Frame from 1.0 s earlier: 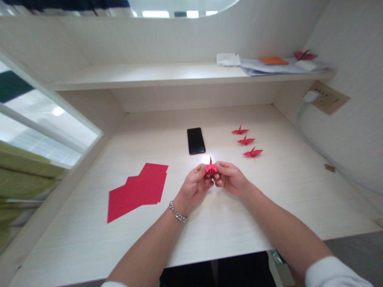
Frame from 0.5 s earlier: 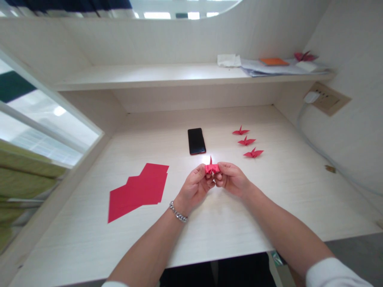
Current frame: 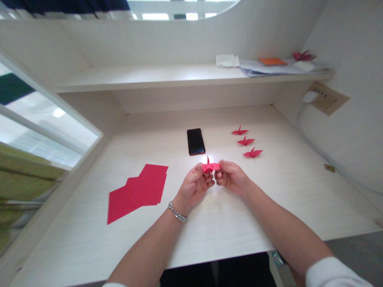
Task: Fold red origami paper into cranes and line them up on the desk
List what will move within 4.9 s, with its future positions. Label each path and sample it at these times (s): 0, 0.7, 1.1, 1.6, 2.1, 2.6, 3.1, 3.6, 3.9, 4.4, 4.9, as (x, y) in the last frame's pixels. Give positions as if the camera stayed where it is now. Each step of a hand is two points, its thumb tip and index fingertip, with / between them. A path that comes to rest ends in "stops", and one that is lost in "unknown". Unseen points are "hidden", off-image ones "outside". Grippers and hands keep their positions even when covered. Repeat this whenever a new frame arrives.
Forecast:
red origami crane: (211, 167) (214, 166) (215, 166) (213, 168) (215, 164) (212, 160) (215, 162) (243, 162) (258, 164) (260, 166) (260, 167)
left hand: (203, 166)/(206, 172) (209, 166)/(209, 172) (208, 166)/(208, 174) (201, 166)/(206, 174) (209, 167)/(208, 173) (207, 164)/(206, 170) (205, 162)/(207, 170) (209, 166)/(209, 173) (211, 168)/(210, 174) (212, 171)/(212, 177) (213, 172)/(212, 177)
right hand: (220, 161)/(217, 170) (220, 159)/(219, 168) (219, 162)/(219, 168) (218, 162)/(219, 169) (220, 158)/(220, 166) (213, 169)/(216, 164) (219, 166)/(219, 167) (247, 166)/(246, 168) (263, 168)/(261, 169) stops

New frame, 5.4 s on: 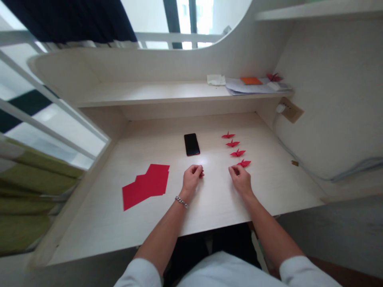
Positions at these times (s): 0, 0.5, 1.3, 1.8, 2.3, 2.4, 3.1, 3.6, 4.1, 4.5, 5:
red origami paper sheet: (157, 179) (157, 179) (158, 176) (197, 173) (203, 177) (202, 177) (204, 173) (203, 168) stops
left hand: (203, 166)/(203, 170) (150, 178)/(146, 178) (157, 169)/(152, 166) (190, 169)/(193, 175) (191, 181)/(190, 177) (191, 181)/(190, 178) (198, 175)/(197, 171) (200, 172)/(199, 168) (200, 167)/(199, 167) (198, 168)/(198, 165) (198, 168)/(198, 163)
right hand: (231, 168)/(231, 169) (223, 169)/(224, 170) (223, 169)/(223, 171) (210, 172)/(208, 174) (211, 174)/(213, 173) (211, 174)/(214, 172) (218, 173)/(214, 169) (211, 174)/(210, 172) (207, 166)/(207, 161) stops

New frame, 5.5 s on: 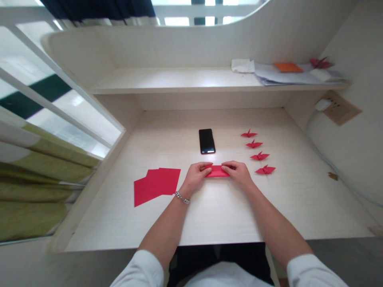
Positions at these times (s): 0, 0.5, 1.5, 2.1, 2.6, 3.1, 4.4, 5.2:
red origami paper sheet: (217, 171) (217, 172) (218, 173) (217, 176) (218, 179) (219, 175) (222, 178) (219, 176)
left hand: (213, 170)/(213, 164) (213, 170)/(213, 165) (214, 172)/(214, 167) (217, 174)/(215, 172) (221, 175)/(219, 175) (219, 170)/(218, 170) (222, 173)/(221, 175) (220, 171)/(220, 172)

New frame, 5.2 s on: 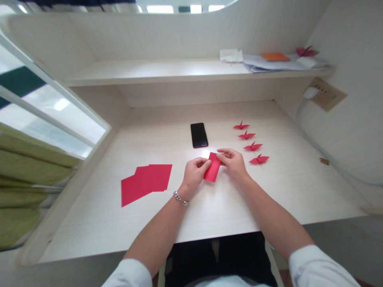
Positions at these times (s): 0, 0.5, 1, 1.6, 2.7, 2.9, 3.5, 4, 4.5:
red origami paper sheet: (212, 167) (213, 166) (212, 164) (214, 162) (213, 159) (212, 158) (208, 155) (208, 160) (211, 172)
left hand: (213, 162)/(213, 164) (212, 161)/(212, 163) (210, 159)/(211, 161) (213, 162)/(212, 160) (213, 164)/(212, 161) (212, 162)/(210, 159) (210, 159)/(207, 161) (207, 159)/(205, 159) (213, 164)/(210, 167)
right hand: (217, 156)/(217, 152) (218, 153)/(218, 155) (214, 156)/(215, 160) (214, 158)/(216, 161) (211, 162)/(213, 161) (213, 158)/(215, 163) (211, 160)/(213, 164) (216, 158)/(217, 163) (215, 166)/(213, 168)

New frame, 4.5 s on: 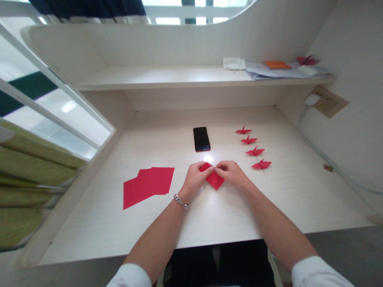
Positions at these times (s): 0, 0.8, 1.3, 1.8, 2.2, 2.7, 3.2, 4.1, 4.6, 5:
red origami paper sheet: (213, 176) (213, 175) (221, 172) (216, 173) (210, 177) (208, 178) (209, 179) (210, 183) (211, 191) (210, 190)
left hand: (215, 168)/(212, 171) (212, 170)/(212, 172) (199, 168)/(200, 169) (212, 175)/(211, 175) (212, 171)/(210, 172) (209, 173)/(210, 170) (210, 174)/(211, 172) (213, 176)/(215, 174) (211, 184)/(214, 182) (209, 182)/(214, 180)
right hand: (217, 170)/(215, 173) (217, 166)/(217, 168) (225, 163)/(224, 165) (218, 166)/(219, 164) (214, 171)/(216, 170) (214, 175)/(213, 171) (218, 171)/(214, 172) (215, 177)/(215, 175) (217, 186)/(216, 183) (217, 187)/(216, 182)

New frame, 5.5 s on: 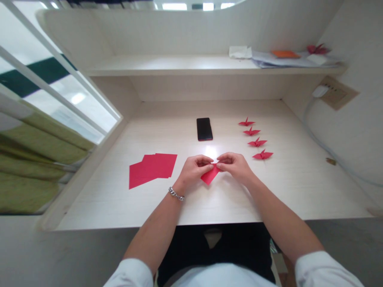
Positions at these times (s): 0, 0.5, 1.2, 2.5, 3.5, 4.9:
red origami paper sheet: (211, 173) (215, 172) (216, 174) (215, 178) (217, 171) (220, 176)
left hand: (215, 167)/(214, 163) (217, 164)/(217, 164) (218, 166)/(217, 166) (220, 168)/(220, 169) (216, 162)/(215, 163) (217, 162)/(216, 164)
right hand: (217, 166)/(217, 161) (218, 161)/(220, 153) (218, 161)/(218, 160) (221, 164)/(218, 164) (216, 167)/(215, 166) (217, 169)/(216, 171)

